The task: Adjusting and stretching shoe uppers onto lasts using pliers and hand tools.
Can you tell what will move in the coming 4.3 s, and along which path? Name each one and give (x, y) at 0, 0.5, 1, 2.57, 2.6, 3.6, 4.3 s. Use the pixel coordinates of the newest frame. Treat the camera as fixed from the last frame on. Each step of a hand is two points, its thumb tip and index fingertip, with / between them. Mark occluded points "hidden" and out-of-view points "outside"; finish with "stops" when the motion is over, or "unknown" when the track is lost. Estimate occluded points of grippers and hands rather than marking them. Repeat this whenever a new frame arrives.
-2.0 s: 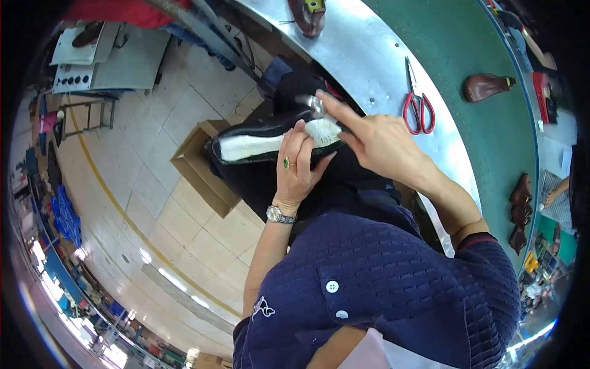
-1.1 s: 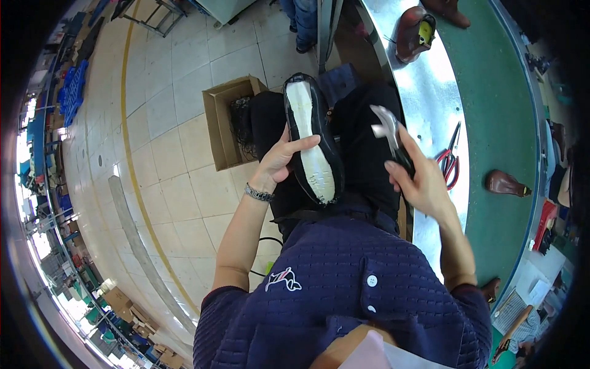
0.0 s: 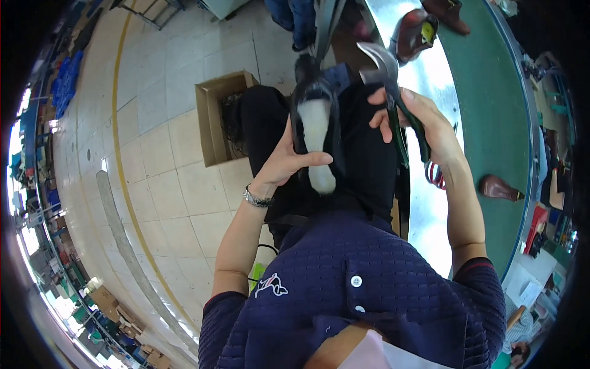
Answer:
black leather boot on a last: (316, 134) (335, 156) (336, 166) (333, 156) (333, 155) (336, 159) (335, 153)
green-handled lasting pliers: (394, 97) (376, 185) (374, 198) (376, 194) (377, 195) (377, 187) (416, 140)
left hand: (329, 161)/(309, 106) (324, 182)/(318, 119) (347, 143)/(338, 143) (326, 120)/(328, 123) (326, 121)/(328, 124) (331, 125)/(334, 135) (329, 116)/(332, 130)
right hand: (401, 91)/(372, 99) (366, 173)/(362, 195) (356, 191)/(380, 217) (360, 189)/(368, 204) (365, 185)/(370, 206) (358, 173)/(378, 205) (405, 127)/(411, 139)

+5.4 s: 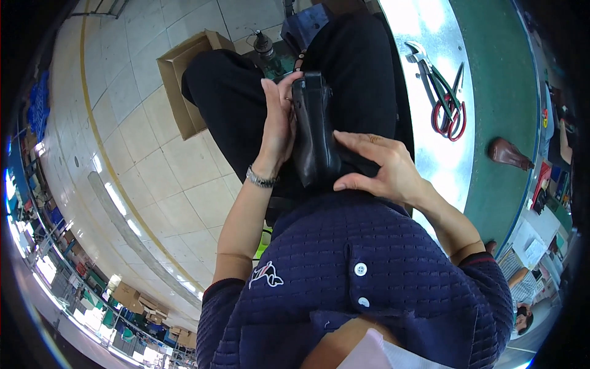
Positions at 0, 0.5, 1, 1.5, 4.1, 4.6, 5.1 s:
black leather boot on a last: (315, 129) (327, 160) (328, 111) (334, 109) (509, 126) stops
left hand: (257, 81)/(299, 70) (285, 93)/(341, 120) (393, 180)/(388, 173) (414, 207)/(407, 187) unknown
right hand: (341, 190)/(341, 135) (358, 139)/(347, 133) (356, 88)/(343, 40) (351, 74)/(350, 43) unknown

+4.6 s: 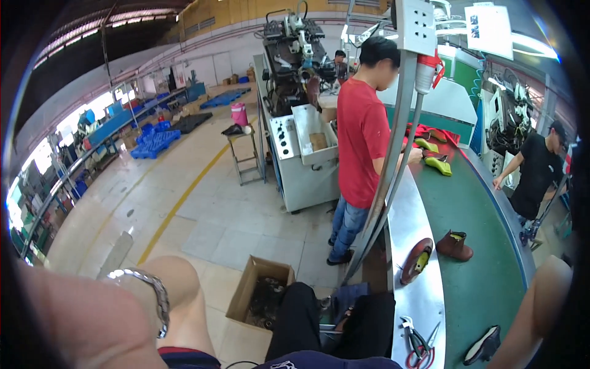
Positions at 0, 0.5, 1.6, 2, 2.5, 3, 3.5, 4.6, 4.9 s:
brown leather boot on a last: (417, 260) (417, 260) (370, 298) (353, 301) (301, 314) (324, 322) (329, 323) stops
green-handled lasting pliers: (413, 339) (413, 339) (413, 339) (413, 339) (410, 330) (410, 322) (344, 298) (340, 295) (341, 281)
thin black tie strip: hidden hidden hidden hidden (293, 303) (324, 294) stops
left hand: (97, 356)/(60, 320) (241, 347)/(250, 310) (358, 332)/(367, 275) (344, 332)/(346, 281) (297, 314)/(302, 310) (328, 300)/(329, 302) (332, 295)/(331, 282) (326, 288)/(329, 283) (324, 288)/(329, 284)

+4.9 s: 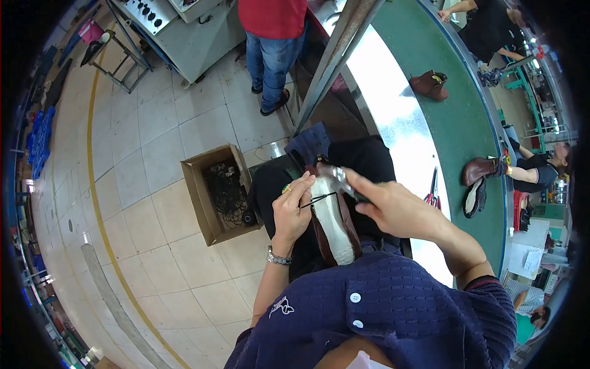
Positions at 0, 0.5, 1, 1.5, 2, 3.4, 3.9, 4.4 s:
brown leather boot on a last: (333, 217) (335, 216) (334, 217) (333, 215) (414, 178) (356, 209) (369, 226) (358, 218)
green-handled lasting pliers: (348, 187) (355, 159) (331, 182) (343, 167) (428, 179) (417, 183) stops
thin black tie strip: (318, 199) (319, 197) (317, 193) (313, 185) hidden hidden hidden hidden
left hand: (308, 187)/(313, 178) (310, 186)/(314, 178) (307, 183)/(301, 174) (335, 210)/(316, 188) (385, 213)/(372, 139) (359, 245)/(337, 194) (373, 217)/(346, 194) (355, 203)/(336, 183)
right hand: (360, 204)/(346, 165) (347, 186)/(352, 137) (342, 189)/(327, 152) (353, 189)/(336, 155) (405, 227)/(424, 177) (394, 211)/(389, 196) (378, 237)/(374, 221) (363, 235)/(367, 212)

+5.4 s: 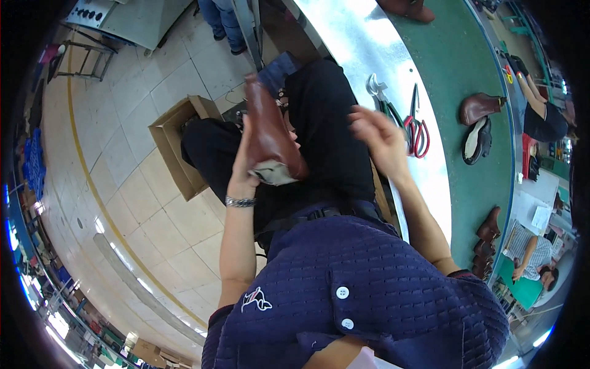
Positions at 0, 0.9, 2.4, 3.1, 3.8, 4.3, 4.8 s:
brown leather boot on a last: (272, 137) (260, 150) (251, 149) (262, 144) (262, 140) (270, 136) (264, 140)
green-handled lasting pliers: (383, 104) (383, 104) (383, 104) (381, 98) (226, 172) (214, 174) (165, 146)
red-handled scissors: (415, 127) (457, 141) (375, 44) (360, 36) stops
thin black tie strip: (264, 172) (231, 119) (178, 154) hidden hidden hidden hidden
left hand: (246, 128)/(281, 123) (233, 128)/(257, 122) (181, 144)/(180, 146) (259, 146)/(247, 163) (247, 155)/(244, 167) (227, 132)/(238, 109) (236, 127)/(232, 109)
right hand: (362, 129)/(360, 113) (451, 143)/(453, 140) (380, 53)/(388, 43) (380, 108)/(393, 95) (303, 157)/(255, 137) (299, 154)/(256, 137) (257, 103)/(206, 102)

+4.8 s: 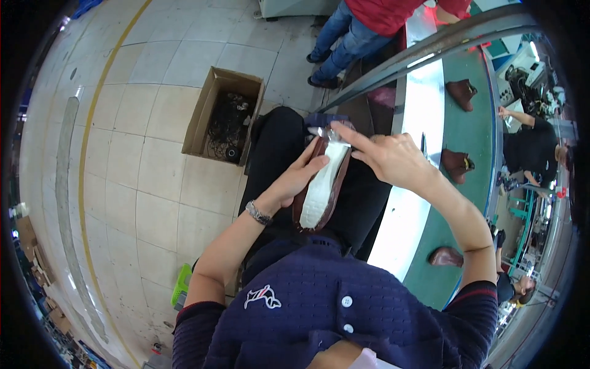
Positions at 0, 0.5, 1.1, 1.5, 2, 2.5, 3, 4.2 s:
brown leather boot on a last: (323, 177) (318, 173) (317, 174) (319, 172) (316, 171) (314, 173) (361, 148) (366, 135)
green-handled lasting pliers: (336, 137) (333, 148) (328, 164) (314, 185) (322, 217) (337, 134) (416, 173) (400, 146)
left hand: (328, 156)/(321, 137) (328, 165)/(323, 141) (309, 171)/(307, 156) (315, 215)/(317, 196) (313, 214)/(314, 206) (320, 217)/(318, 201) (375, 149)/(374, 135) (361, 154)/(372, 125)
right hand: (361, 158)/(337, 124) (350, 167)/(333, 134) (344, 179)/(327, 145) (339, 201)/(314, 167) (332, 222)/(294, 215) (348, 156)/(325, 119) (411, 173)/(418, 152) (399, 163)/(400, 138)

